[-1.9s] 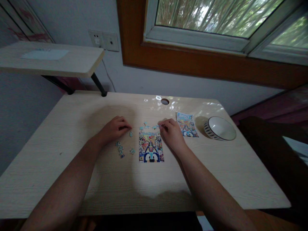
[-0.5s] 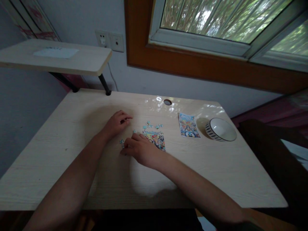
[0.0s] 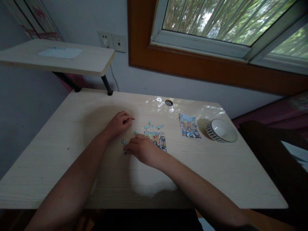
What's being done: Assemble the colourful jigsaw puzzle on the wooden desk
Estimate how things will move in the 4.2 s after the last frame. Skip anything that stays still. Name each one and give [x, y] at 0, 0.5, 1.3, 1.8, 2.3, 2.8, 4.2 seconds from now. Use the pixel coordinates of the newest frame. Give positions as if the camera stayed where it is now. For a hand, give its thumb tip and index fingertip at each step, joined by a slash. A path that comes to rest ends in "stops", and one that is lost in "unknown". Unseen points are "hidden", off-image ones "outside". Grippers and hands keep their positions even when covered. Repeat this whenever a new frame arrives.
small blue jigsaw piece: [126, 152] [125, 153] [128, 153] [148, 128] [146, 127] stops
left hand: [131, 121]/[135, 120] [131, 121]/[134, 120] [132, 122]/[135, 121] [133, 126]/[137, 127] [135, 133]/[143, 133] stops
right hand: [128, 151]/[125, 151] [128, 150]/[124, 151] [128, 152]/[128, 153] [151, 128]/[149, 129] [150, 127]/[148, 128] [149, 128]/[145, 129] [149, 130]/[144, 130]

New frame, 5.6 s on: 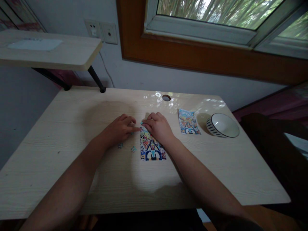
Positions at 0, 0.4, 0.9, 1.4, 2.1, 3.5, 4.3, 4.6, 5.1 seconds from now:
right hand: [143, 124]/[142, 123] [144, 124]/[146, 126] [144, 124]/[145, 125] [143, 125]/[145, 126] [143, 127]/[143, 127] [153, 115]/[150, 116] [158, 112]/[154, 114] [157, 112]/[154, 114] [154, 117]/[151, 117]

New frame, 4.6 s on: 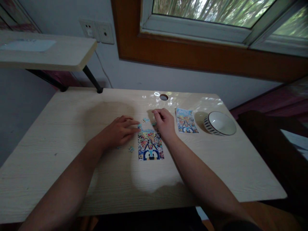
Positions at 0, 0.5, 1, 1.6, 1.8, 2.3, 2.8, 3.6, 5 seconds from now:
small light blue jigsaw piece: [154, 124] [152, 123] [150, 122] [150, 122] [149, 122] [146, 124] stops
right hand: [155, 111]/[152, 113] [151, 117]/[148, 117] [150, 122]/[146, 121] [149, 123]/[149, 123] [149, 122]/[149, 123] [146, 123]/[145, 123] stops

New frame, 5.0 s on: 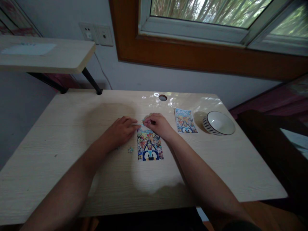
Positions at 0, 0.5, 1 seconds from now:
right hand: [145, 124]/[144, 123] [150, 115]/[147, 115] [169, 105]/[163, 106]

